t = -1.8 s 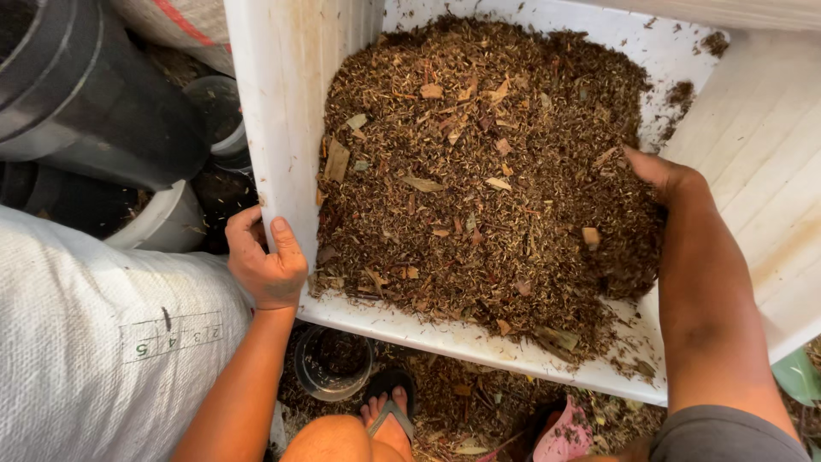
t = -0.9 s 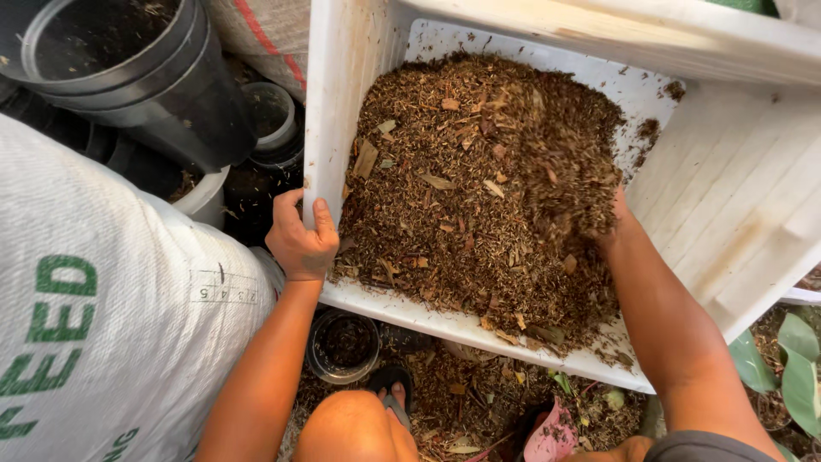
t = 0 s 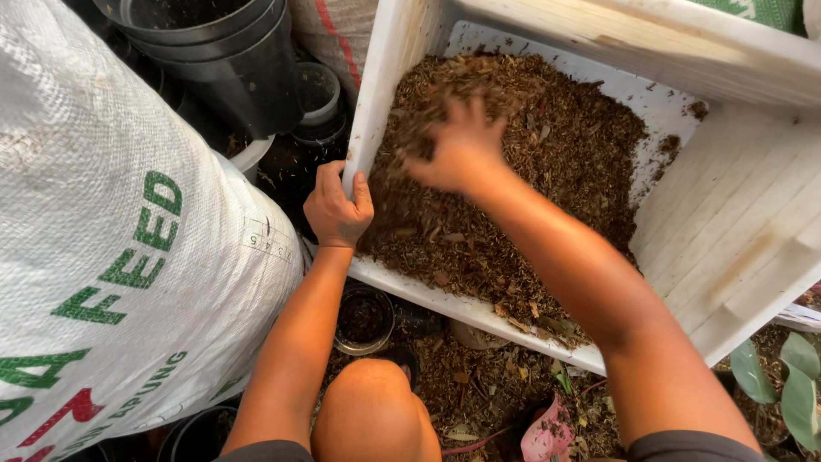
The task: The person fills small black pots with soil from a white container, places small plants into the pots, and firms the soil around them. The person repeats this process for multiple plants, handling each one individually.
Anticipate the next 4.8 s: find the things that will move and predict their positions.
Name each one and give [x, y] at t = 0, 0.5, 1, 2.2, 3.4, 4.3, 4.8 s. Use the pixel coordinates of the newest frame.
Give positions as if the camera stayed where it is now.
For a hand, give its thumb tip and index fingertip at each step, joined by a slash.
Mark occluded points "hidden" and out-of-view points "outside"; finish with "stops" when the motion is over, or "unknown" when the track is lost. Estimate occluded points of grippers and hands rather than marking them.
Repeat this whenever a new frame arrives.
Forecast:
right hand: [409, 174]/[427, 131] [543, 225]/[504, 206] [474, 197]/[488, 147] [457, 215]/[471, 167] [581, 208]/[611, 165] [534, 193]/[542, 160] [516, 228]/[535, 172]

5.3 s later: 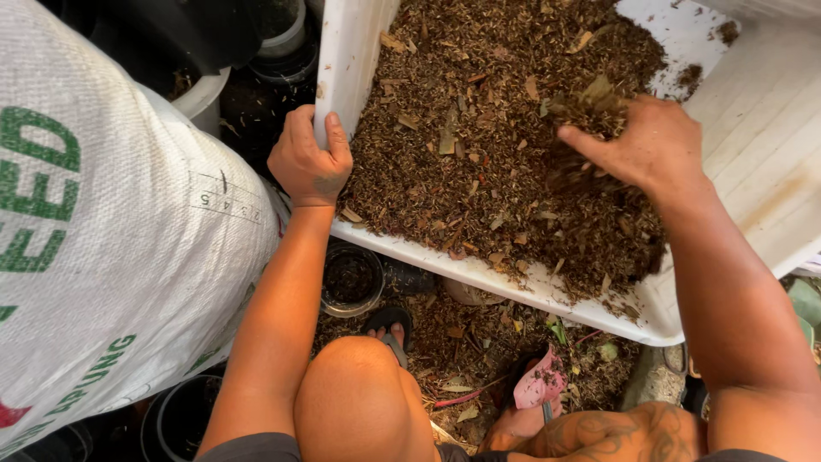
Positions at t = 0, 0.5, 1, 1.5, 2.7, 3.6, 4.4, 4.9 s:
right hand: [570, 150]/[613, 126] [459, 138]/[459, 132] [492, 111]/[486, 117] [355, 231]/[343, 212] [590, 241]/[639, 190] [472, 246]/[468, 227] outside [527, 195]/[520, 134]

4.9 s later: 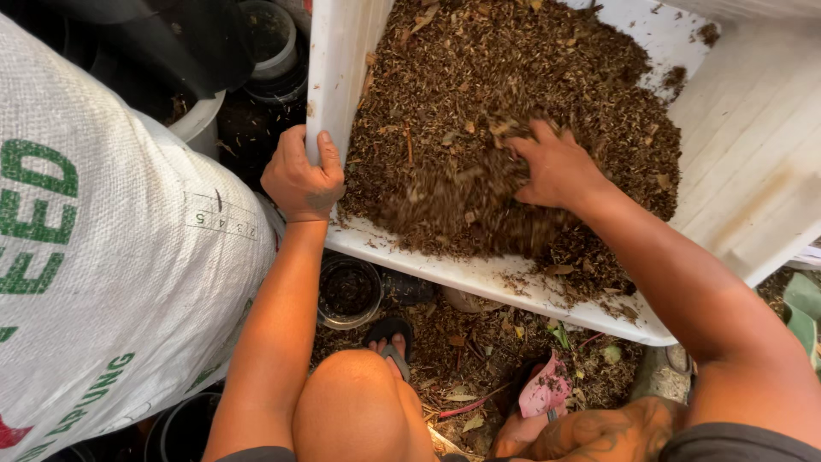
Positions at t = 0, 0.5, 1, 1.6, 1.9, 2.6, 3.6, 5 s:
small black plastic pot: [348, 291] [348, 291] [348, 291] [348, 291] [348, 291] [348, 291] [345, 282] [339, 248]
left hand: [322, 133]/[309, 132] [324, 129]/[311, 133] [325, 130]/[310, 130] [320, 131]/[308, 132] [325, 129]/[311, 129] [331, 136]/[318, 137] [312, 278]/[309, 250] [286, 268]/[262, 238]
right hand: [520, 203]/[510, 144] [642, 127]/[675, 128] [633, 89]/[663, 80] [578, 47]/[606, 76] [628, 53]/[637, 63] [626, 187]/[611, 215] [448, 193]/[444, 137] [453, 140]/[463, 97]

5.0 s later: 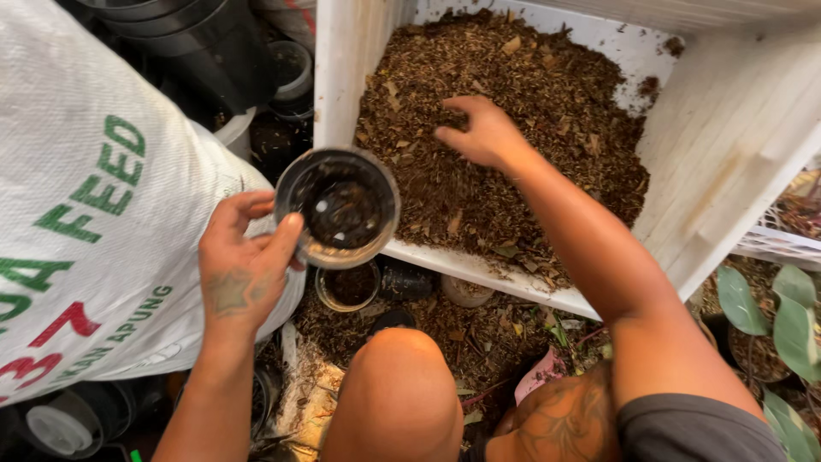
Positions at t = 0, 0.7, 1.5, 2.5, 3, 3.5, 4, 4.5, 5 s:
small black plastic pot: [337, 208] [478, 168] [506, 211] [497, 209] [500, 207] [507, 216] [507, 216] [507, 216] [525, 209]
left hand: [295, 216]/[278, 195] [449, 151]/[443, 138] [483, 202]/[477, 181] [469, 204]/[468, 182] [469, 185]/[458, 172] [420, 157]/[414, 177] [415, 169]/[411, 187] [417, 175]/[414, 192] [523, 179]/[520, 165]
right hand: [439, 135]/[448, 102] [542, 218]/[547, 178] [591, 189]/[595, 147] [524, 185]/[518, 165] [549, 185]/[548, 172] outside outside outside outside

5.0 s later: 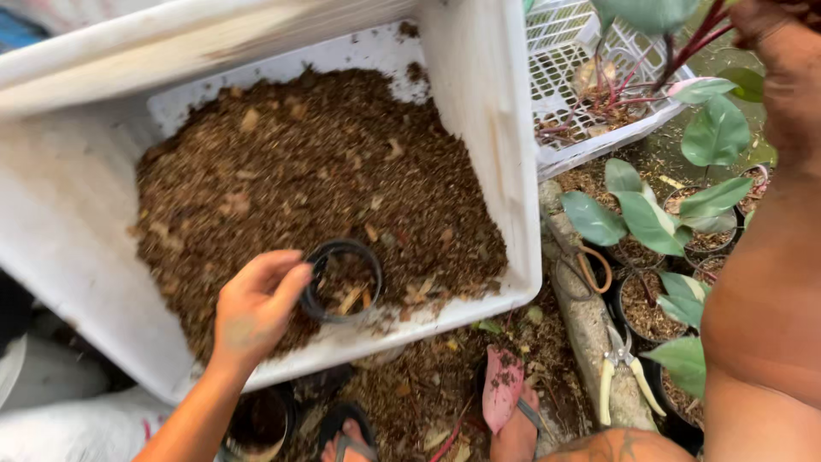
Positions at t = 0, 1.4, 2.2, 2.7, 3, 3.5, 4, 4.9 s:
small black plastic pot: [341, 281] [350, 274] [356, 275] [351, 281] [352, 277] [358, 272] [354, 276] [361, 278]
small four-leaf plant with red stems: [699, 45] [317, 258] [327, 259] [329, 263] [324, 258] [326, 250] [321, 244] [332, 246]
left hand: [303, 271]/[299, 254] [330, 274]/[324, 266] [339, 277]/[329, 270] [339, 278]/[327, 272] [330, 271]/[324, 265] [334, 262]/[331, 258] [330, 255]/[329, 256] [337, 262]/[333, 257]
right hand: [733, 33]/[741, 21] [371, 240]/[360, 225] [337, 264]/[318, 222] [362, 227]/[354, 213] [388, 267]/[359, 230] [421, 271]/[398, 244] [371, 298]/[321, 267] [393, 287]/[356, 281]

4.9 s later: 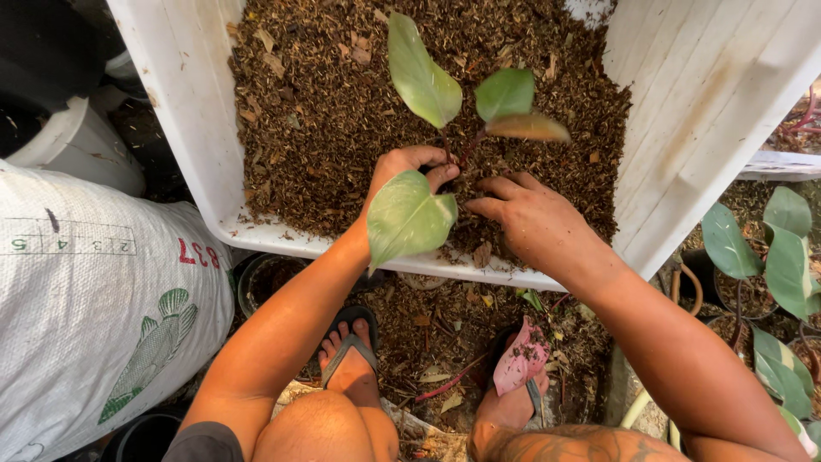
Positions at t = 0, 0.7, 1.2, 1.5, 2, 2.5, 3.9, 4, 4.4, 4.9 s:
small four-leaf plant with red stems: [454, 151] [448, 166] [453, 173] [456, 176] [454, 171] [450, 164] [455, 147] [458, 149] [469, 151] [469, 159]
left hand: [456, 171]/[450, 164] [442, 176]/[443, 165] [446, 183]/[450, 174] [444, 182]/[450, 177] [446, 184]/[446, 171] [444, 181]/[448, 154] [436, 192]/[439, 157] [440, 192]/[443, 167] [449, 214]/[451, 156] [433, 205]/[446, 178]
right hand: [510, 223]/[471, 200] [499, 182]/[490, 180] [497, 221]/[496, 174] [491, 141]/[484, 102] [461, 174]/[445, 156] [490, 145]/[484, 144] [490, 226]/[476, 206] [470, 229]/[465, 206] [501, 210]/[470, 172] [503, 234]/[483, 211]

